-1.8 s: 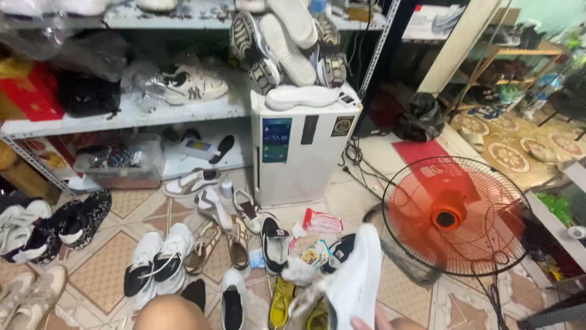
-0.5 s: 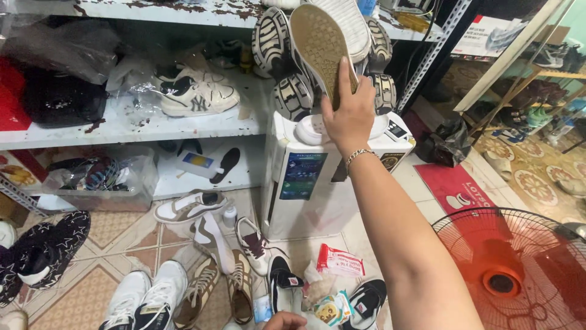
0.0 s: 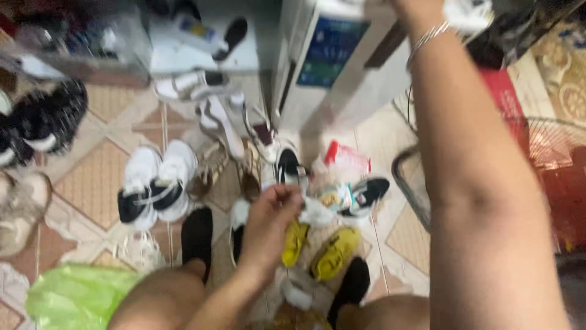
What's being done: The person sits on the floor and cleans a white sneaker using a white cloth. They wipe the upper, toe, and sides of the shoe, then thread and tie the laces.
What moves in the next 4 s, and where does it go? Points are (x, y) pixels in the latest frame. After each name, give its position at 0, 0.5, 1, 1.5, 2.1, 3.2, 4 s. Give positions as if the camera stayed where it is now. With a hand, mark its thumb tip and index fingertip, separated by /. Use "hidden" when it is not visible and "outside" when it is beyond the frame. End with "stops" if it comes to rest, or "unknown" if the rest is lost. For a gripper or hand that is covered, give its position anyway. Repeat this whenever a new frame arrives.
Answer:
plastic bottle with blue label: (296, 293) (296, 293) (296, 293) (296, 293) (296, 293) (296, 293) (307, 277)
large white cotton wad: (316, 213) (316, 213) (316, 213) (316, 213) (305, 196) (326, 237) (332, 222)
small white cotton piece: hidden hidden hidden hidden hidden (457, 230) (446, 221)
left hand: (300, 203)/(303, 200) (253, 177)/(261, 175) (292, 192)/(296, 185) outside (307, 305)/(309, 280) (341, 249)/(296, 224) (298, 281)/(301, 269)

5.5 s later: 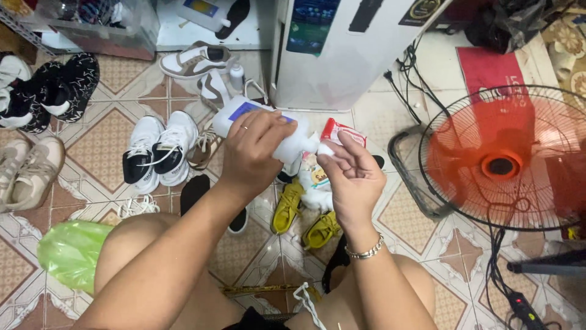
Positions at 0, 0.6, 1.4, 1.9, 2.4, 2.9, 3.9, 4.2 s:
white unlaced sneaker: (238, 218) (238, 218) (238, 218) (238, 218) (238, 218) (234, 191) outside outside
plastic bottle with blue label: (264, 130) (275, 116) (284, 137) (269, 187) (276, 197) stops
small white cotton piece: (324, 149) (323, 154) (327, 154) (347, 152) (349, 163) (343, 159) hidden hidden
left hand: (279, 142)/(290, 126) (299, 142)/(308, 130) (293, 146)/(304, 134) (276, 193)/(262, 179) (274, 209)/(264, 191) (235, 220)/(233, 214) outside outside/(221, 329)
right hand: (323, 161)/(340, 135) (322, 163)/(336, 139) (323, 163)/(336, 140) (340, 158)/(353, 141) (342, 171)/(352, 156) (342, 166)/(351, 151) (261, 247)/(258, 232) (251, 258)/(252, 239)

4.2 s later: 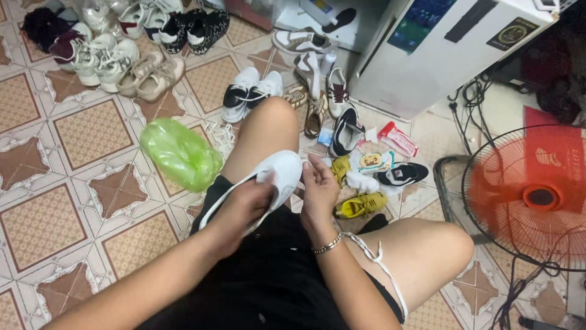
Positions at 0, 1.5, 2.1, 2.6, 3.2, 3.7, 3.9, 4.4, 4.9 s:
white unlaced sneaker: (261, 188) (239, 158) (245, 149) (256, 166) (249, 164) (253, 163) (255, 172) (257, 175) (252, 166)
left hand: (278, 190)/(276, 194) (287, 223)/(288, 228) (270, 191)/(288, 195) (254, 172)/(286, 176) (255, 173)/(293, 182) (252, 174)/(292, 181) (234, 179)/(293, 180) (227, 180)/(291, 181) (248, 210)/(281, 177)
right hand: (307, 165)/(309, 157) (302, 183)/(301, 176) (294, 189)/(293, 183) (286, 185)/(289, 179) (283, 185)/(290, 183) (279, 188)/(288, 187) (279, 193)/(288, 190) (274, 199)/(281, 197) (286, 193)/(291, 190)

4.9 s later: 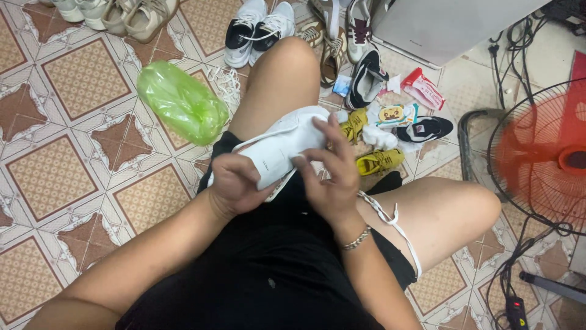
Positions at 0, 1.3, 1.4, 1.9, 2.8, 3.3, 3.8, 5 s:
small white cotton piece: (299, 158) (335, 139) (331, 138) (310, 147) hidden hidden hidden (307, 157)
left hand: (257, 176)/(294, 136) (278, 169)/(294, 139) (280, 168)/(288, 138) (301, 182)/(295, 137) (300, 182)/(299, 143) (282, 164)/(296, 141) stops
right hand: (301, 157)/(307, 154) (335, 142)/(341, 141) (333, 141)/(337, 139) (323, 143)/(324, 136) (308, 164)/(304, 163) (316, 155)/(317, 151) stops

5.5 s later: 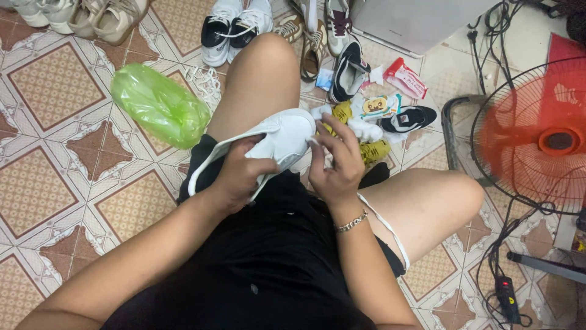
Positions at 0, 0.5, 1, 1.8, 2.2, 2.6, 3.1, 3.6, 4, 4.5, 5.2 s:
white unlaced sneaker: (264, 147) (261, 163) (254, 170) (256, 181) (251, 171) (261, 167) (258, 166) (261, 168) (255, 158) (260, 144) (257, 146)
small white cotton piece: (313, 141) (318, 136) (299, 138) (316, 157) (307, 149) (325, 148) (284, 150) (327, 146) (340, 162) (333, 142) (311, 150)
left hand: (274, 167)/(281, 141) (270, 168)/(289, 153) (289, 185)/(289, 194) (303, 216)/(295, 189) (303, 206)/(301, 182) (271, 162)/(292, 162) (274, 164)/(287, 157) (277, 167)/(289, 165) (291, 157)/(293, 167) (294, 137)/(303, 141) (298, 144)/(306, 142)
right hand: (307, 144)/(309, 138) (312, 137)/(316, 136) (308, 138)/(313, 136) (317, 155)/(321, 151) (301, 156)/(305, 152) (320, 150)/(322, 146) (285, 152)/(288, 149) (317, 154)/(318, 151) (338, 168)/(343, 160) (331, 145)/(337, 136) (314, 150)/(317, 144)

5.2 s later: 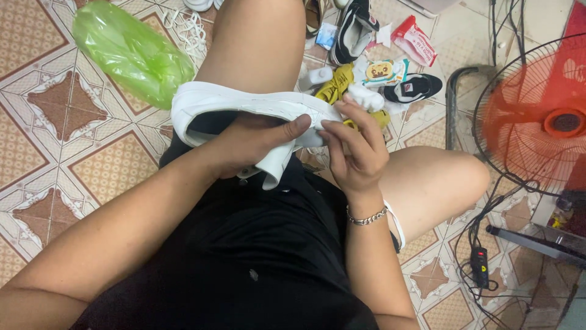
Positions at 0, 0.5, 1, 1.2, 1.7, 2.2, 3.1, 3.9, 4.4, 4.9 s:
white unlaced sneaker: (256, 119) (252, 118) (252, 116) (253, 116) (250, 119) (246, 118) (265, 140) (268, 132) (271, 158) (271, 156)
small white cotton piece: (320, 127) (315, 128) (322, 127) (318, 126) (321, 131) (335, 132) (359, 135) (350, 157) (299, 123) (284, 134)
left hand: (307, 120)/(313, 117) (308, 123)/(313, 120) (306, 123)/(310, 123) (308, 125)/(312, 119) (302, 131)/(305, 125) (302, 134)/(305, 128) (314, 179)/(313, 165) (260, 151)/(273, 99) (277, 168)/(299, 134) (284, 173)/(305, 152)
right hand: (322, 127)/(328, 122) (318, 130)/(321, 122) (327, 129)/(330, 122) (325, 129)/(327, 121) (325, 136)/(327, 131) (314, 146)/(310, 136) (353, 141)/(356, 138) (348, 164)/(353, 152) (315, 127)/(319, 119) (293, 134)/(293, 134)

